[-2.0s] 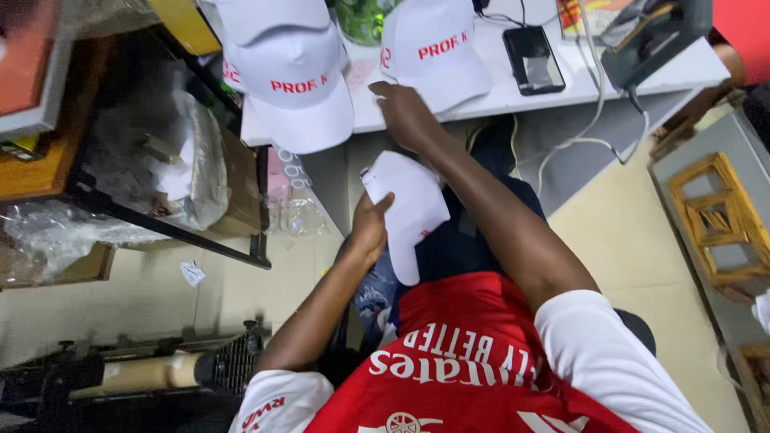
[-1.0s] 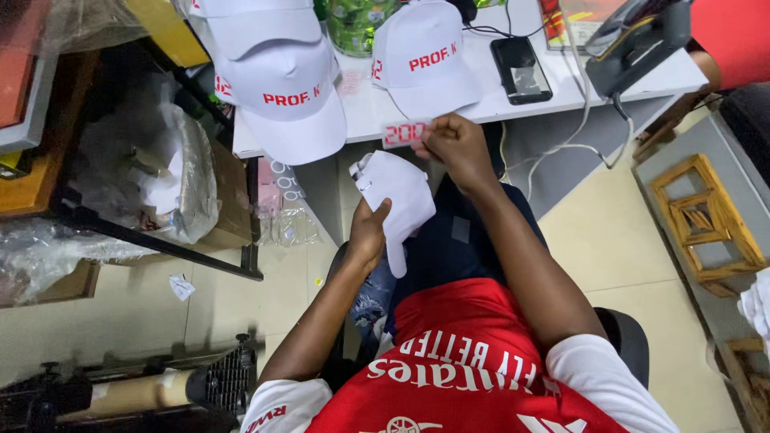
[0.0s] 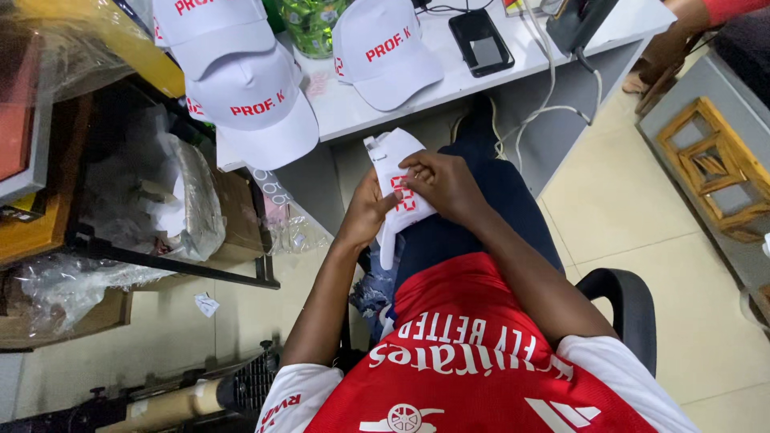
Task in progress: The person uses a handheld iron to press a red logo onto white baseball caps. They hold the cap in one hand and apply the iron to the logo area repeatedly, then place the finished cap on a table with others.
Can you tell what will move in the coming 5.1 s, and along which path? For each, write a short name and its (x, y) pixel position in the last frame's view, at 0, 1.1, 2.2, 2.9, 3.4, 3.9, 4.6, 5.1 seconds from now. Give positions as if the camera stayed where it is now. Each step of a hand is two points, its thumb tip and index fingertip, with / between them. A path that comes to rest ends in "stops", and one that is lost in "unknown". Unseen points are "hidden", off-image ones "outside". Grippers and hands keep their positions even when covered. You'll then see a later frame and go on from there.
white baseball cap: (397, 183) (384, 173) (388, 172) (389, 173) (391, 173) (391, 167) (398, 162) (392, 151)
red number transfer decal: (403, 192) (383, 179) (385, 184) (388, 186) (383, 182) (381, 175) (398, 172) (394, 166)
gray and red clothes iron: (581, 20) (581, 20) (581, 20) (581, 20) (581, 20) (580, 10) (471, 184) (435, 198)
left hand: (407, 189)/(401, 162) (383, 183)/(385, 156) (389, 187)/(389, 164) (387, 183)/(392, 168) (377, 178)/(382, 163) (374, 171)/(379, 154) (391, 165)/(395, 154) (399, 164)/(405, 151)
right hand: (408, 181)/(402, 164) (388, 197)/(382, 179) (387, 197)/(384, 183) (393, 196)/(387, 185) (541, 70)/(583, 48) outside (481, 191)/(513, 185) (443, 203)/(465, 192)

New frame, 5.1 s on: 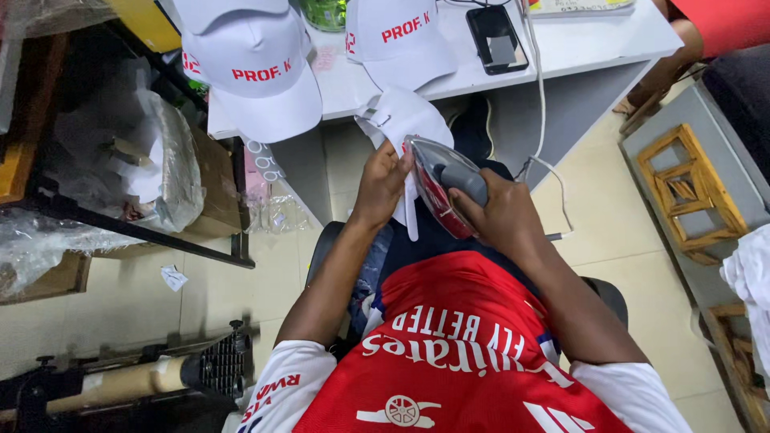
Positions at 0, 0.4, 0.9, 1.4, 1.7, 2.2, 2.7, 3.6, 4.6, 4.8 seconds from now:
red number transfer decal: (407, 149) (407, 140) (403, 149) (409, 141) (407, 139) (401, 148) (399, 138) (390, 135) (404, 136) (407, 136)
gray and red clothes iron: (449, 185) (435, 185) (438, 178) (442, 186) (440, 182) (461, 171) (445, 185) (443, 181) (448, 179) (454, 179)
left hand: (413, 147)/(420, 134) (346, 144)/(405, 123) (351, 149)/(406, 121) (350, 152)/(403, 124) (349, 154)/(400, 125) (382, 147)/(388, 121) (362, 144)/(395, 123) (337, 142)/(388, 117) (355, 153)/(403, 128) (360, 155)/(406, 132)
right hand: (452, 193)/(474, 185) (427, 195)/(450, 190) (437, 190)/(462, 187) (429, 195)/(452, 191) (429, 195)/(455, 185) (458, 169)/(480, 167) (435, 191)/(458, 184) (431, 195)/(452, 188) (433, 188)/(455, 185) (435, 189)/(458, 187)

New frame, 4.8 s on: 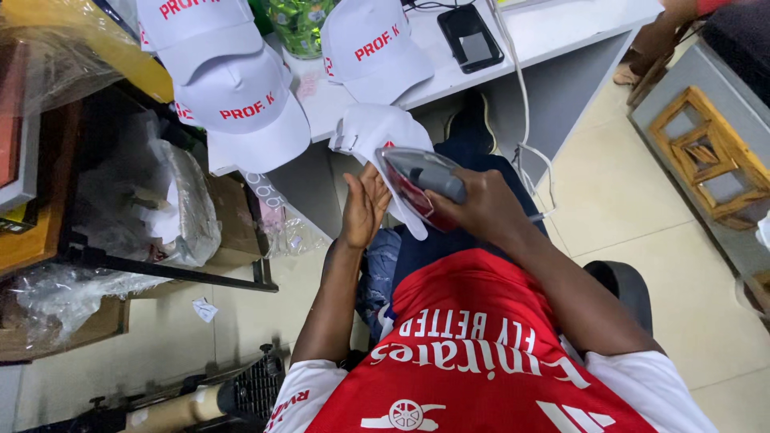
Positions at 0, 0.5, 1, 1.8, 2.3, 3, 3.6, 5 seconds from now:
red number transfer decal: (387, 148) (391, 149) (387, 165) (385, 162) (375, 151) (378, 151) (382, 149) (385, 156)
gray and red clothes iron: (425, 185) (426, 186) (428, 179) (426, 179) (437, 175) (430, 190) (426, 186) (426, 178)
left hand: (344, 174)/(388, 144) (345, 172)/(391, 147) (347, 174)/(389, 151) (349, 174)/(388, 148) (348, 165)/(366, 136) (344, 166)/(379, 144) (337, 168)/(387, 142) (373, 170)/(384, 144)
right hand: (417, 196)/(441, 191) (425, 195)/(446, 183) (425, 185)/(443, 183) (422, 187)/(444, 181) (440, 180)/(461, 183) (425, 203)/(446, 188) (424, 194)/(445, 180) (424, 186)/(443, 181)

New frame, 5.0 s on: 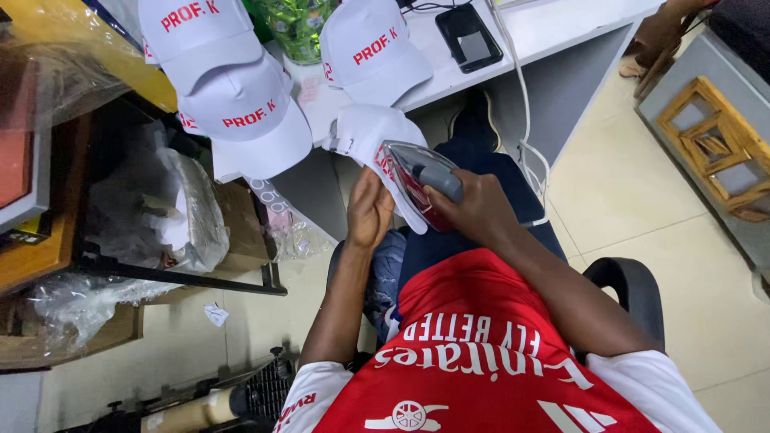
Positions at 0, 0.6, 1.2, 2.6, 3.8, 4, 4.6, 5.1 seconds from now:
white baseball cap: (378, 147) (369, 150) (387, 165) (380, 155) (382, 152) (379, 152) (382, 160) (385, 155)
left hand: (373, 175)/(382, 149) (358, 167)/(370, 146) (365, 169)/(377, 154) (377, 180)/(387, 168) (367, 173)/(388, 152) (364, 174)/(385, 154) (374, 177)/(379, 155) (368, 179)/(383, 154)
right hand: (423, 190)/(442, 184) (428, 198)/(446, 192) (428, 199)/(448, 191) (429, 194)/(444, 195) (418, 201)/(439, 197) (419, 202)/(438, 197) (426, 200)/(443, 190) (418, 207)/(439, 200)

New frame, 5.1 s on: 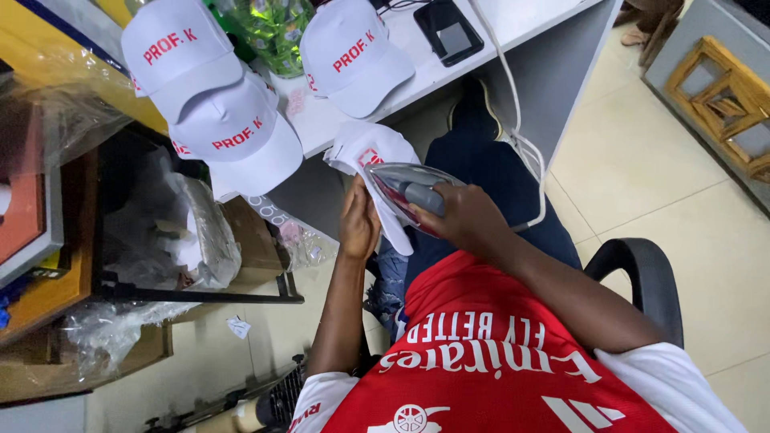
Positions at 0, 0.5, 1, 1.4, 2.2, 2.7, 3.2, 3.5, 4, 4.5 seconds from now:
red number transfer decal: (371, 161) (359, 161) (358, 164) (355, 159) (368, 159) (365, 172) stops
left hand: (357, 185)/(371, 158) (354, 179)/(357, 156) (354, 185)/(362, 167) (347, 176)/(363, 161) (360, 181)/(376, 164) (348, 182)/(362, 167) (344, 182)/(366, 171) (354, 184)/(376, 177) (351, 186)/(376, 195) (341, 176)/(374, 190)
right hand: (408, 208)/(429, 199) (416, 198)/(435, 188) (414, 201)/(434, 192) (417, 198)/(438, 188) (424, 206)/(443, 194) (418, 213)/(439, 197) (407, 208)/(431, 198) stops

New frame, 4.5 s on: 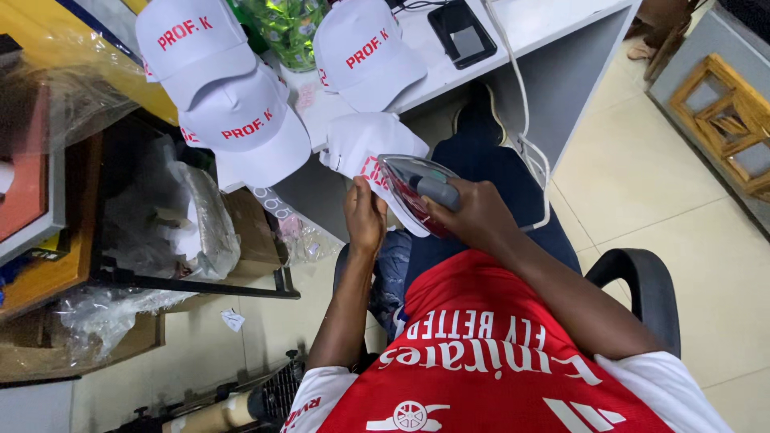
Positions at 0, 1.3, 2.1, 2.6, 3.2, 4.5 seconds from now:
white baseball cap: (372, 154) (379, 154) (374, 165) (378, 160) (403, 192) (390, 184)
red number transfer decal: (375, 172) (377, 169) (366, 161) (372, 168) (390, 179) (389, 176)
gray and red clothes iron: (425, 190) (424, 198) (435, 189) (436, 190) (439, 202) (430, 206)
left hand: (352, 171)/(384, 187) (357, 172)/(390, 172) (352, 174)/(370, 156) (365, 183)/(378, 173) (377, 185)/(392, 177) (406, 220)/(393, 180)
right hand: (420, 202)/(437, 193) (423, 213)/(442, 208) (433, 199)/(452, 191) (430, 208)/(452, 198) (434, 211)/(456, 198) (424, 219)/(446, 206)

